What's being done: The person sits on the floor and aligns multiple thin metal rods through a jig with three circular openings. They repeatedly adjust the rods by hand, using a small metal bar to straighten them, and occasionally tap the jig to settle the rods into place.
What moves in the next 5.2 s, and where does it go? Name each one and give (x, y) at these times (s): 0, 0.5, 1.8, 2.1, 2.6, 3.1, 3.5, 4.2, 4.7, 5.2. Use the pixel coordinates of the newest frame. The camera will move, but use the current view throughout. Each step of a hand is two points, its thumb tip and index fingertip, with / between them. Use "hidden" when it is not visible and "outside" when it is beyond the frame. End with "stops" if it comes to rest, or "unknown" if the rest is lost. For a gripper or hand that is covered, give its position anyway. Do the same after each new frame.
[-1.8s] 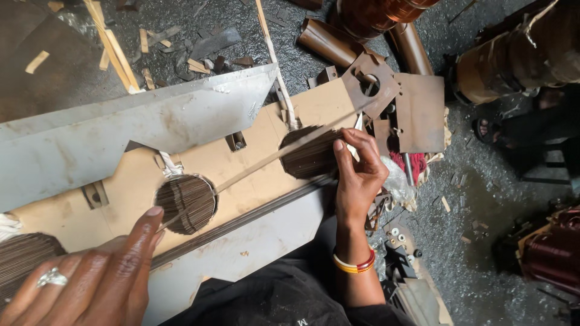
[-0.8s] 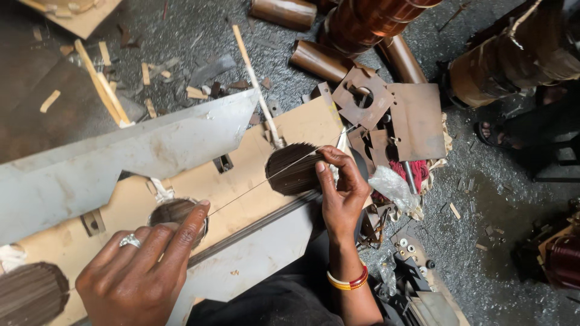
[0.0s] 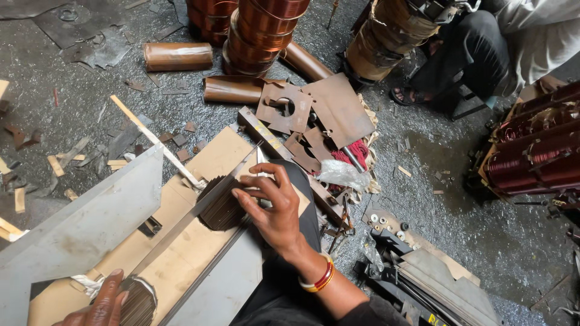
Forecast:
thin notched steel lamination sheet: (136, 270) (120, 292) (115, 300) (116, 304) (119, 299) (123, 297) (121, 294) (117, 298) (124, 300) (68, 325)
knife with black taped handle: (261, 165) (261, 165) (261, 165) (261, 165) (261, 165) (261, 165) (261, 165) (261, 165) (261, 165) (312, 200)
left hand: (130, 285)/(123, 260) (109, 312)/(111, 284) outside outside outside outside outside outside outside outside
right hand: (236, 190)/(242, 177) (247, 175)/(233, 167) (254, 169)/(243, 174) (257, 172)/(243, 176) (258, 175)/(244, 177) (248, 173)/(238, 177) (243, 176)/(230, 174) (243, 186)/(231, 175) (264, 189)/(250, 184) (300, 201)/(282, 197)

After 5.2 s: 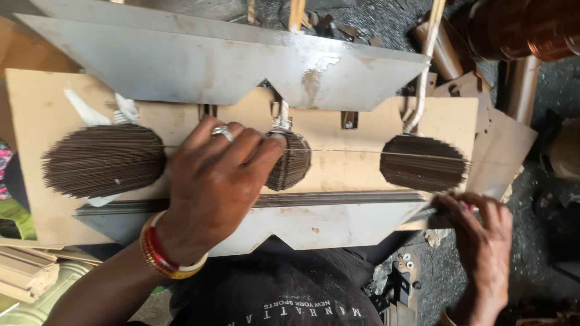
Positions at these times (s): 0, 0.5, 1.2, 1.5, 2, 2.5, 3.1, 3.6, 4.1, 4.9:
thin notched steel lamination sheet: (304, 150) (299, 149) (292, 145) (293, 144) (293, 145) (294, 146) (294, 146) (298, 152) (297, 157) (318, 140)
knife with black taped handle: (440, 216) (556, 288) (397, 197) (396, 199) (393, 198) (396, 196) (382, 206) (371, 209) (369, 177) (371, 220)
left hand: (270, 147)/(276, 140) (268, 148)/(273, 142) (285, 149)/(276, 139) (285, 148)/(276, 139) (285, 148)/(277, 139) (285, 148)/(277, 141) (281, 148)/(277, 141) (274, 152)/(276, 144) (267, 160)/(275, 147) (286, 145)/(283, 133)
right hand: (450, 215)/(445, 199) (526, 268)/(543, 270) (360, 185)/(372, 183) (360, 188)/(372, 186) (358, 186)/(370, 186) (361, 186)/(373, 185) (351, 188)/(350, 191) (339, 188)/(345, 187) (346, 177)/(353, 175) (343, 187)/(349, 189)

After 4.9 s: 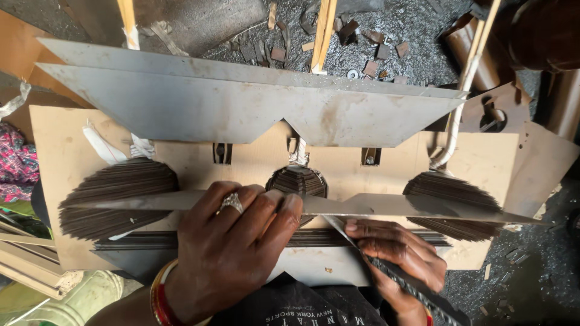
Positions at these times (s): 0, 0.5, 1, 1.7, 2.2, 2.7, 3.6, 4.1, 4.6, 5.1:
knife with black taped handle: (385, 269) (381, 275) (384, 269) (378, 267) (403, 255) (406, 247) (411, 242) (400, 260) (377, 272) (374, 278)
left hand: (296, 208)/(293, 198) (297, 207)/(290, 198) (295, 216)/(294, 203) (288, 215)/(289, 205) (282, 215)/(287, 198) (282, 212)/(288, 197) (285, 212)/(289, 197) (284, 212)/(290, 197) (284, 217)/(287, 203) (283, 217)/(288, 203)
right hand: (357, 238)/(363, 242) (357, 265)/(359, 246) (356, 243)/(364, 245) (352, 244)/(360, 249) (376, 241)/(383, 239) (376, 233)/(389, 234) (380, 229)/(391, 228) (374, 241)/(373, 242) (357, 248)/(364, 254) (351, 266)/(358, 259)

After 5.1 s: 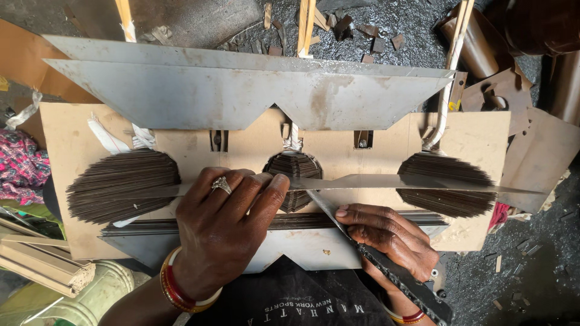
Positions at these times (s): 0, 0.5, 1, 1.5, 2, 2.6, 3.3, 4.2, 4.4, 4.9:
thin notched steel lamination sheet: (324, 183) (320, 182) (315, 182) (315, 181) (313, 180) (287, 180) (287, 180) (287, 177) (288, 174) (283, 172)
knife with black taped handle: (372, 254) (373, 242) (368, 218) (391, 209) (516, 271) (471, 202) (448, 252) stops
left hand: (278, 192)/(282, 177) (269, 185)/(279, 177) (268, 190)/(277, 178) (270, 185)/(276, 179) (273, 185)/(275, 178) (259, 197)/(266, 190) (166, 201)/(177, 201) (151, 193)/(159, 197) (154, 189)/(162, 193) (268, 296)/(257, 248)
right hand: (346, 239)/(354, 232) (357, 218)/(356, 223) (349, 209)/(350, 208) (362, 204)/(372, 203) (522, 266)/(542, 268) (471, 217)/(486, 198) (478, 213)/(460, 205) (446, 196)/(427, 194) (441, 196)/(421, 193) (301, 289)/(311, 254)

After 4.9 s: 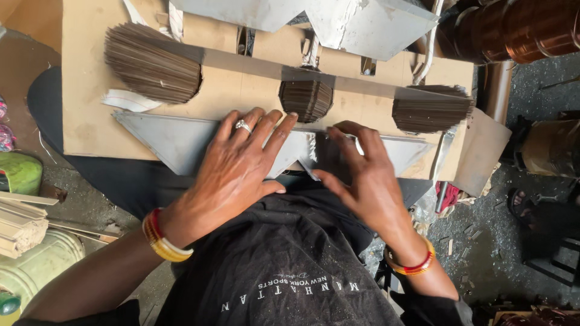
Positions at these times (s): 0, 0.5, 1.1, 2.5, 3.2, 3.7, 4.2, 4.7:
thin notched steel lamination sheet: (297, 145) (296, 148) (299, 147) (276, 51) (275, 53) (294, 61) (294, 65) (295, 69)
left hand: (285, 185)/(290, 113) (275, 187)/(279, 124) (288, 179)/(280, 118) outside outside (83, 42)/(86, 31) (85, 52)/(85, 34) (89, 50)/(88, 35)
right hand: (319, 174)/(334, 130) (309, 171)/(323, 129) (307, 172)/(324, 128) (321, 86)/(333, 67) (308, 77)/(323, 60) (346, 59)/(359, 51) (360, 57)/(370, 53) (363, 61)/(368, 60)

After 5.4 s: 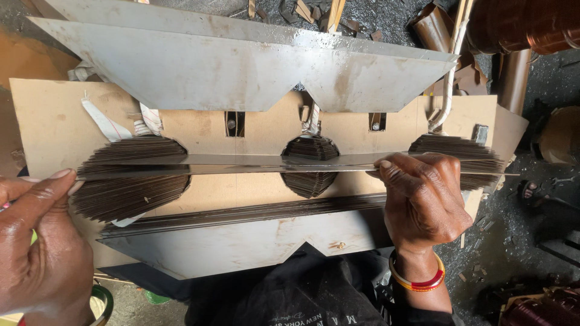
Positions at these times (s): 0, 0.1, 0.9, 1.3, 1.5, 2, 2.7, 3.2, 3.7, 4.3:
thin notched steel lamination sheet: (301, 168) (301, 168) (304, 169) (309, 169) (310, 173) (322, 181) stops
thin notched steel lamination sheet: (304, 228) (304, 228) (304, 228) (304, 228) (304, 228) (304, 235) (298, 275) (374, 200) (375, 206) (344, 205)
left hand: (63, 206)/(63, 192) (62, 205)/(63, 192) (86, 202)/(101, 182) (110, 196)/(127, 182) (131, 202)/(133, 181) (293, 263)/(281, 222) (253, 280)/(273, 256) (359, 217)/(389, 191) (329, 232)/(356, 196) (307, 246)/(338, 203)
right hand: (379, 157)/(384, 164) (380, 156)/(386, 166) (381, 163)/(385, 167) (389, 164)/(387, 167) (385, 176)/(391, 172) (318, 269)/(334, 220) (448, 247)/(443, 250) outside/(577, 185) outside (496, 190)/(521, 179)

